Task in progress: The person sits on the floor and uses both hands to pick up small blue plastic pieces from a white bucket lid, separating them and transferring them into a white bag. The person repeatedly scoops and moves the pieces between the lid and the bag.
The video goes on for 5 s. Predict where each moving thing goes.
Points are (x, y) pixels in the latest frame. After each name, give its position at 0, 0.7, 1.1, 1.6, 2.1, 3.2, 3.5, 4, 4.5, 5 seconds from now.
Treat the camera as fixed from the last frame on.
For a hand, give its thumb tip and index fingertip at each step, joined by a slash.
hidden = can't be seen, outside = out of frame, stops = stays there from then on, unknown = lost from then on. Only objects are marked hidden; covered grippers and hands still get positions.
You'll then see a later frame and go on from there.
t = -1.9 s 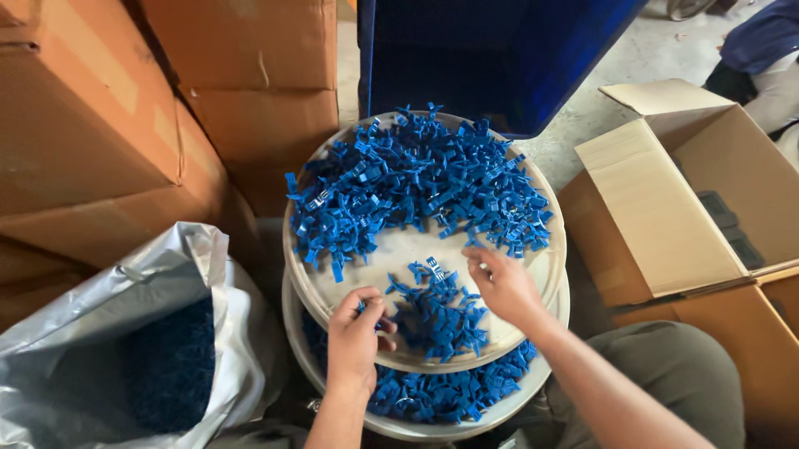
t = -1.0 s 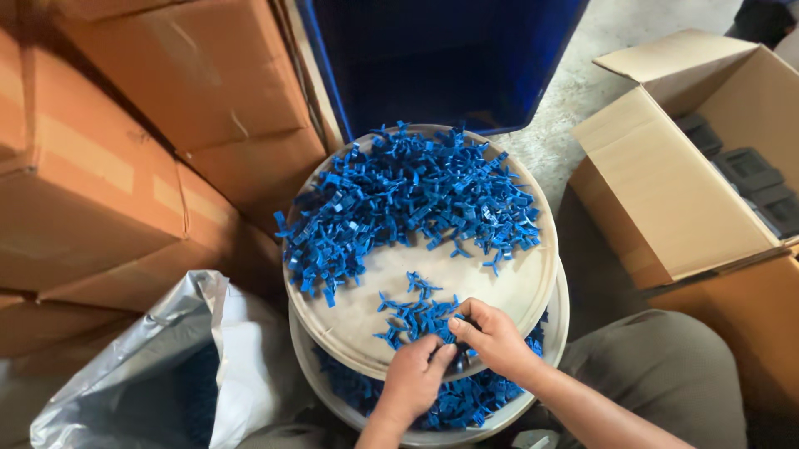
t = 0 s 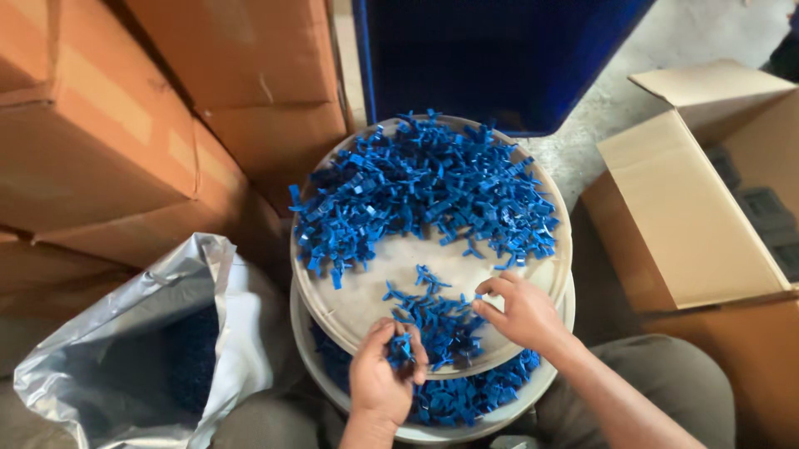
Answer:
handful of blue plastic pieces: (401, 348) (402, 343) (399, 330) (400, 338) (400, 347) (400, 343) (399, 344) (392, 340) (392, 341) (410, 348)
left hand: (384, 326)/(395, 331) (407, 322)/(406, 320) (399, 313)/(404, 311) (408, 318)/(408, 328) (401, 321)/(399, 320) (401, 314)/(403, 317) (399, 316)/(400, 317) (385, 314)/(385, 311) (387, 311)/(387, 310) (411, 321)/(412, 318)
right hand: (478, 298)/(483, 287) (451, 294)/(457, 292) (452, 329)/(447, 322) (453, 345)/(453, 337) (504, 290)/(506, 263) (494, 301)/(481, 282) (490, 283)/(482, 270) (409, 311)/(419, 274) (478, 297)/(478, 283) (492, 288)/(513, 289)

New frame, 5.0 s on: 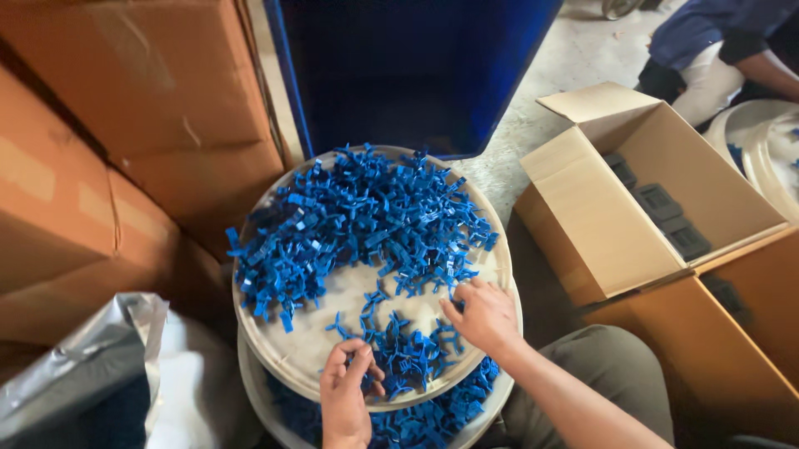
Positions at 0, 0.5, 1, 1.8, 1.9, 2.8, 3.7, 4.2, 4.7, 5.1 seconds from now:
handful of blue plastic pieces: (367, 379) (378, 373) (374, 360) (364, 377) (363, 374) (375, 371) (358, 375) (380, 354) (381, 364) (382, 373)
left hand: (366, 351)/(366, 347) (392, 358)/(385, 353) (381, 359)/(382, 364) (364, 354)/(354, 337) (362, 357)/(360, 344) (383, 349)/(387, 351) (351, 353)/(351, 349) (388, 341)/(378, 330) (385, 351)/(384, 347) (389, 356)/(393, 366)
right hand: (443, 306)/(462, 304) (412, 381)/(413, 371) (396, 378)/(401, 372) (435, 287)/(436, 271) (420, 299)/(417, 280) (400, 389)/(394, 372) (445, 279)/(457, 262) (451, 268)/(461, 257) (409, 369)/(408, 355) (408, 390)/(404, 375)

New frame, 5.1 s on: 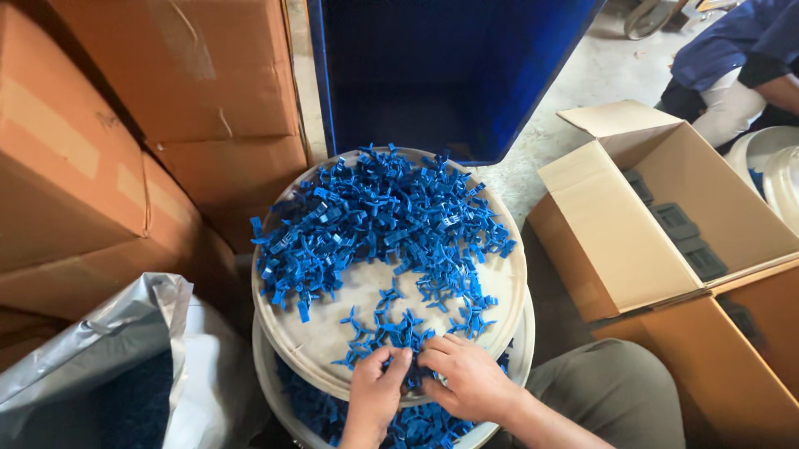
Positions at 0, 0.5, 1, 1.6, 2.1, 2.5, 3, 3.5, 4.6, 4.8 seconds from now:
handful of blue plastic pieces: (402, 368) (379, 371) (392, 356) (384, 365) (394, 378) (395, 359) (406, 377) (386, 372) (401, 366) (407, 365)
left hand: (410, 351)/(413, 362) (373, 339)/(381, 341) (400, 349)/(399, 345) (388, 355)/(378, 333) (393, 346)/(395, 351) (412, 349)/(411, 351) (411, 374)/(411, 366) (381, 346)/(381, 335) (399, 346)/(405, 344) (404, 342)/(413, 349)
right hand: (429, 385)/(426, 370) (451, 310)/(460, 296) (427, 335)/(437, 327) (417, 356)/(430, 348) (462, 316)/(471, 316) (419, 379)/(421, 368) (414, 362)/(414, 357) (449, 313)/(462, 304) (422, 365)/(421, 352) (425, 365)/(425, 358)

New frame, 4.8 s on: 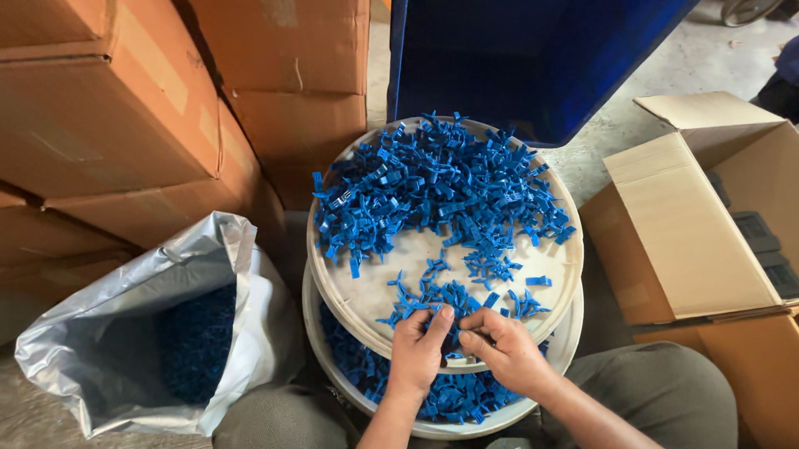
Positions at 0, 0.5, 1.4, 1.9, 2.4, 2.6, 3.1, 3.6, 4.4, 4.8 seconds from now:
handful of blue plastic pieces: (447, 334) (458, 338) (456, 363) (340, 328) (205, 330) hidden hidden hidden hidden hidden
small heap of blue plastic pieces: (441, 301) (441, 301) (441, 301) (441, 301) (441, 301) (441, 301) (439, 318) (435, 310) (406, 339) (384, 378)
left hand: (446, 311)/(454, 321) (452, 312)/(460, 325) (459, 326)/(467, 335) (303, 297)/(317, 288) (195, 298)/(183, 296) (229, 296)/(213, 300) (411, 317)/(383, 268) (417, 318)/(413, 275) (423, 319)/(418, 314) (418, 314)/(407, 312)
right hand: (465, 338)/(465, 331) (487, 322)/(481, 331) (502, 306)/(500, 297) (522, 322)/(517, 317) (492, 379)/(491, 363) (488, 397)/(483, 382) (462, 355)/(461, 282) (451, 335)/(437, 283) (444, 357)/(428, 327) (452, 385)/(422, 370)

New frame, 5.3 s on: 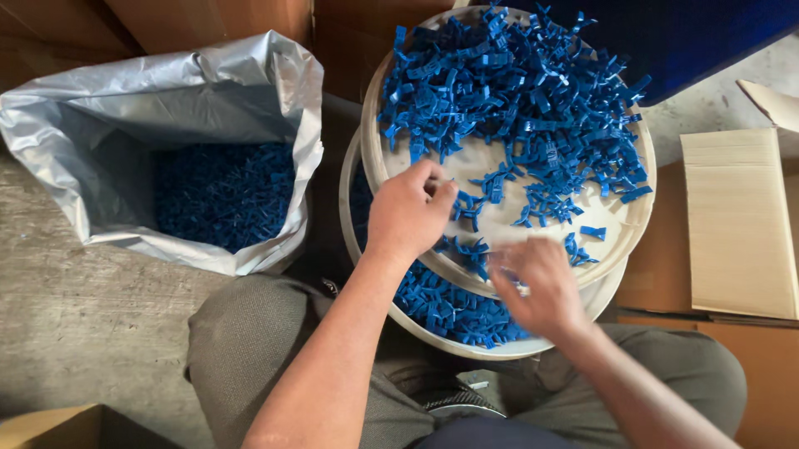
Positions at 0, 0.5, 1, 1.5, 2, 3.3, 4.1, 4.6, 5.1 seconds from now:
small bunch of blue plastic pieces: (472, 224) (469, 222) (486, 250) stops
left hand: (454, 189)/(443, 182) (447, 181)/(434, 168) (454, 184)/(439, 172) (458, 190)/(443, 179) (459, 192)/(445, 184) (427, 300)/(422, 303) (439, 300)/(437, 317) (443, 300)/(436, 313) (460, 328)/(443, 332)
right hand: (492, 277)/(492, 261) (441, 245)/(443, 219) (473, 366)/(465, 320) (446, 344)/(450, 293) (473, 336)/(469, 323) (481, 333)/(484, 330) (481, 350)/(487, 347) (481, 341)/(485, 328) (483, 338)/(485, 315)

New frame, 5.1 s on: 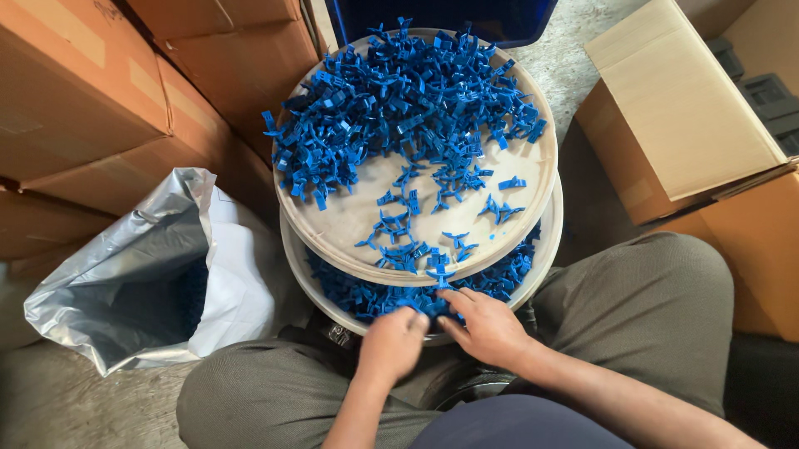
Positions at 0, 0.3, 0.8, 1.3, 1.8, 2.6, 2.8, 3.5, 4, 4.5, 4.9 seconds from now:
small bunch of blue plastic pieces: (406, 247) (406, 247) (406, 247) (406, 247) (406, 247) (400, 232) (421, 246) (410, 305) hidden hidden hidden
blue plastic clip: hidden (433, 323) (455, 322) (388, 283) (329, 259) (319, 258) (322, 254) hidden hidden hidden hidden
left hand: (425, 319)/(418, 329) (436, 357)/(436, 353) (446, 344)/(446, 356) (387, 284)/(393, 283) (328, 241)/(329, 244) (330, 238)/(328, 241) (335, 241)/(331, 243) (334, 244)/(332, 245) (338, 250)/(337, 254) (349, 251)/(348, 250) (359, 250)/(360, 250)
right hand: (445, 321)/(442, 300) (440, 339)/(436, 320) (449, 337)/(453, 325) (465, 296)/(465, 261) (444, 272)/(442, 261) (382, 255)/(374, 227) (412, 261)/(412, 248) (433, 328)/(416, 322) (384, 232)/(390, 198) (464, 209)/(477, 189) (460, 203)/(455, 190)

